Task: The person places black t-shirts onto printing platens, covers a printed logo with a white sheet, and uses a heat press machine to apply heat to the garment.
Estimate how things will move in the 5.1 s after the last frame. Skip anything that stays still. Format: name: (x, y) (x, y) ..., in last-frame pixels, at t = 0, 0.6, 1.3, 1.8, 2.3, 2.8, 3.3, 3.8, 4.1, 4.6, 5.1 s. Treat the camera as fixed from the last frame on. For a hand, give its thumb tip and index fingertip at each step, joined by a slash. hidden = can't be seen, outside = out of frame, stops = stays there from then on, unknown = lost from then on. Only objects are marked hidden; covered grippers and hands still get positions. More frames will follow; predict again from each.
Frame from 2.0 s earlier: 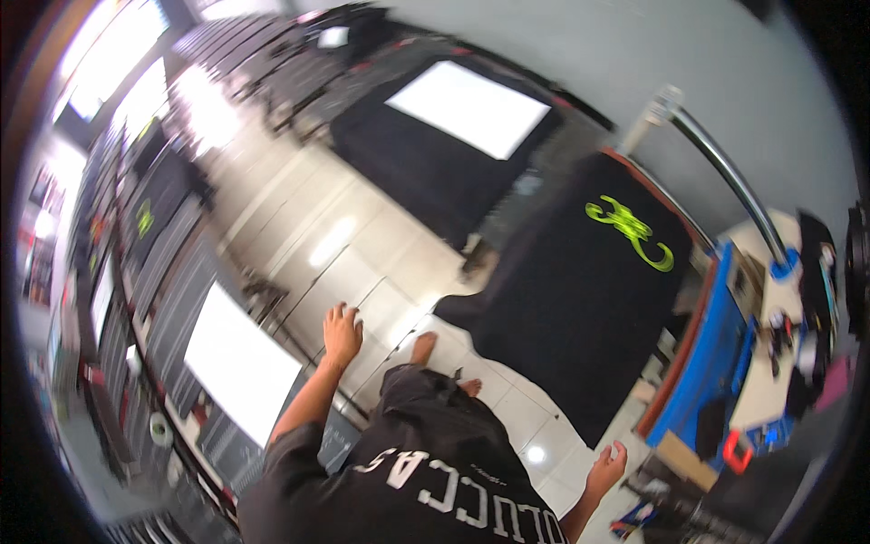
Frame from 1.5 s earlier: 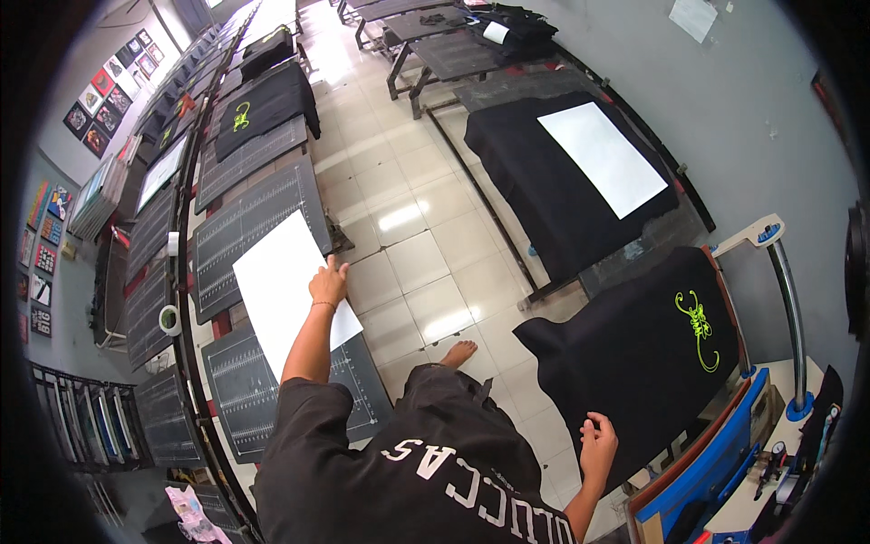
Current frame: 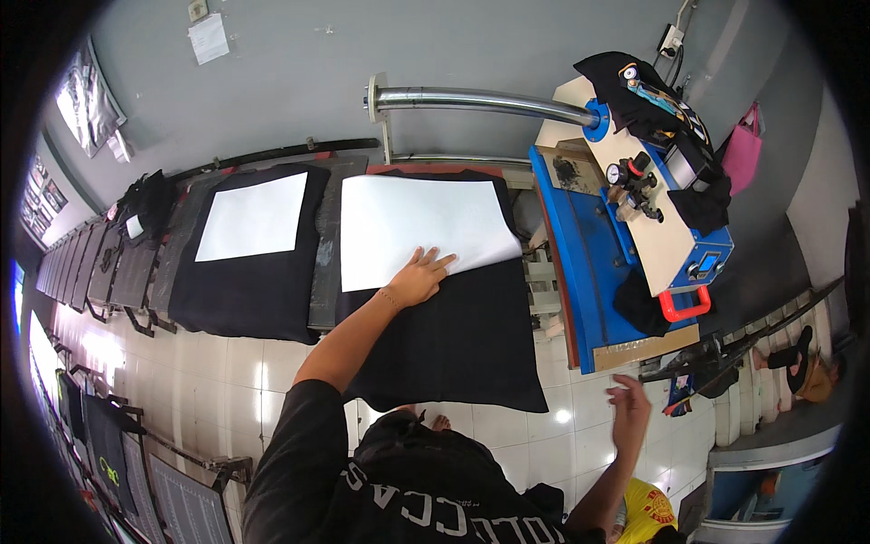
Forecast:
white paper sheet: (424, 227) (428, 225) (379, 234) stops
white paper sheet: (253, 218) (253, 218) (253, 218) (253, 218) (253, 218) (253, 218) (253, 218) (255, 204) (285, 205) (367, 148) (365, 127)
blue and cream heat press head with red handle: (636, 224) (631, 215) (588, 217) (473, 227) (440, 216) (430, 193) stops
left hand: (436, 285)/(444, 271) (448, 291)/(458, 285) (542, 327)/(555, 294) (473, 375)/(464, 302) (438, 376)/(432, 302) (244, 283)/(242, 278) (211, 266)/(211, 269) (227, 238)/(218, 230) unknown
right hand: (618, 391)/(617, 378) (659, 303)/(676, 305) (632, 317)/(657, 304) (560, 324)/(605, 290) (544, 322)/(588, 285) (373, 326)/(377, 307) (232, 265)/(235, 253) (252, 216)/(262, 222) (307, 184)/(313, 190) (390, 96)/(397, 103) (310, 134)/(333, 124)

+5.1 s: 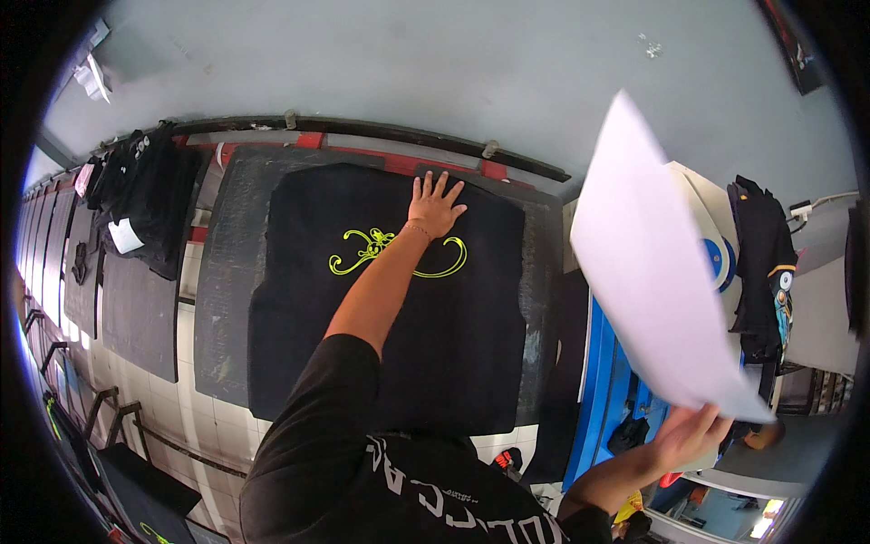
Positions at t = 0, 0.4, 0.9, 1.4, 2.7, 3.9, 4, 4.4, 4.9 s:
white paper sheet: (652, 265) (543, 406) (577, 426) outside outside outside hidden hidden hidden
blue and cream heat press head with red handle: (680, 401) (680, 401) (680, 401) (680, 401) (675, 355) (671, 344) (666, 351) (663, 365) (667, 371)
left hand: (465, 209)/(460, 182) (376, 182)/(359, 164) (454, 462)/(454, 448) outside (518, 387)/(507, 359) (506, 379)/(490, 356) (505, 380)/(491, 357) (497, 382)/(485, 363) (496, 381)/(484, 361)
right hand: (715, 410)/(722, 393) (623, 499)/(625, 487) (659, 460)/(666, 437) (609, 524)/(599, 513) (692, 449)/(679, 443) (688, 445)/(677, 439) (685, 448)/(676, 441) (683, 457)/(668, 455) (687, 462)/(674, 455)

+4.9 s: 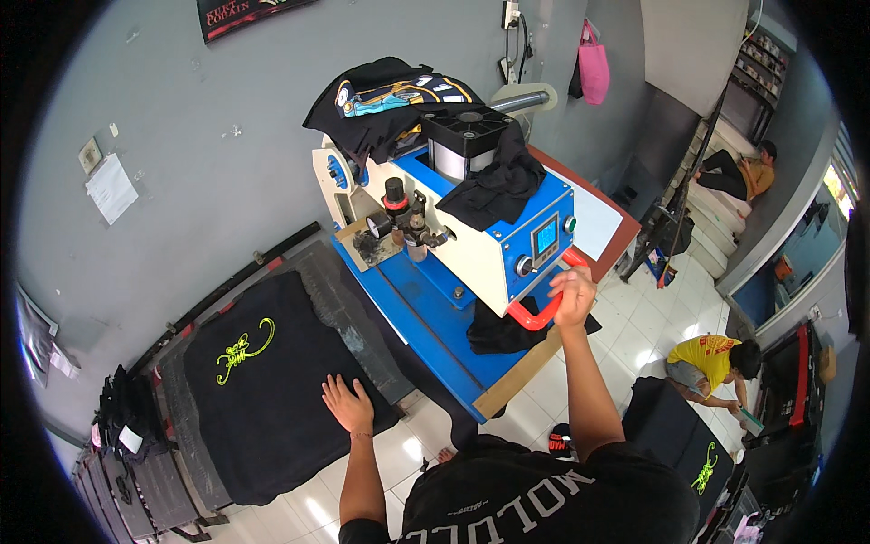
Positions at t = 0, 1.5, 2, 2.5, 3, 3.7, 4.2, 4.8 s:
black t-shirt with neon logo: (424, 374) (424, 374) (424, 374) (424, 374) (424, 374) (484, 323) (487, 316) (428, 363)
blue and cream heat press head with red handle: (455, 245) (455, 245) (455, 248) (456, 255) (508, 214) (565, 167) (564, 157) (564, 157)
right hand: (572, 273)/(555, 285) (573, 273)/(555, 286) (573, 275)/(556, 287) (581, 287)/(561, 290) (611, 231)/(597, 242) (610, 206)/(619, 194) (572, 303)/(565, 305) (601, 172)/(575, 160)

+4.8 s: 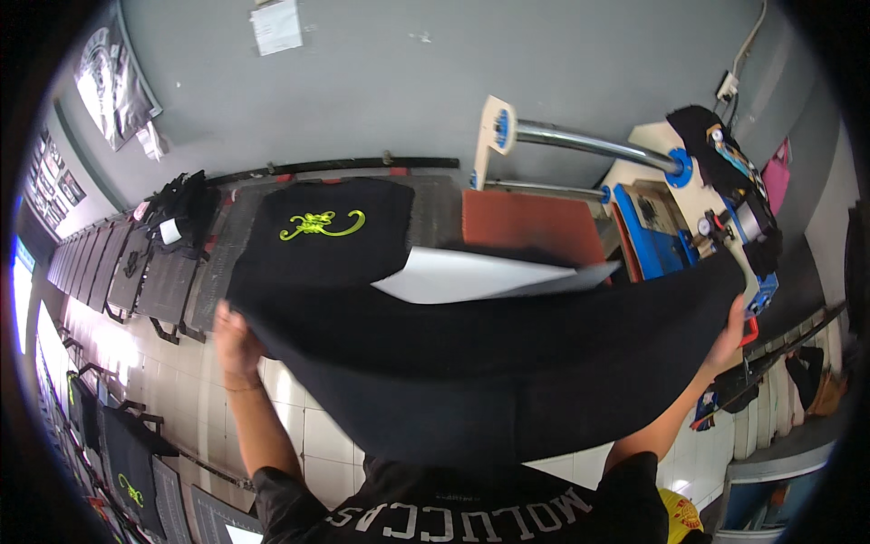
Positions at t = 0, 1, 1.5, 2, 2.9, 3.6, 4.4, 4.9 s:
white paper sheet: (476, 276) (293, 168) (311, 227) (331, 228) stops
black t-shirt with neon logo: (476, 360) (231, 253) (283, 286) (368, 309) stops
black t-shirt with neon logo: outside outside outside outside outside outside outside (726, 340)
left hand: (239, 315)/(240, 285) (182, 290)/(191, 292) (231, 336)/(237, 341) (240, 367)/(246, 368) (533, 522)/(517, 525) (526, 542)/(519, 541) (597, 509)/(609, 514) (506, 146)/(470, 138)
right hand: (736, 297)/(722, 267) (406, 308)/(422, 291) (412, 357)/(416, 361) (422, 401)/(434, 395) (517, 543)/outside outside outside unknown

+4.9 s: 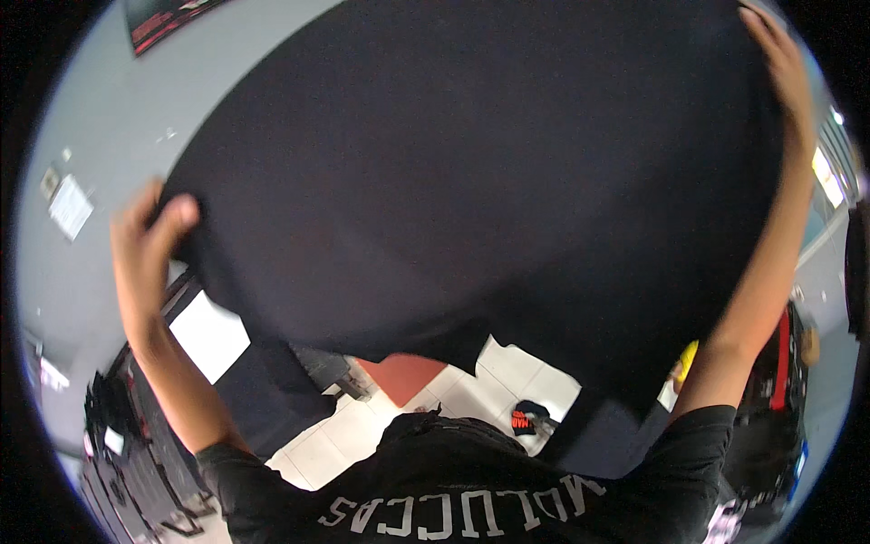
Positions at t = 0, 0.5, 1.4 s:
black t-shirt with neon logo: (483, 184) (276, 115) (392, 288)
left hand: (190, 207)/(175, 218) (56, 157)/(63, 153) (392, 456)/(389, 453)

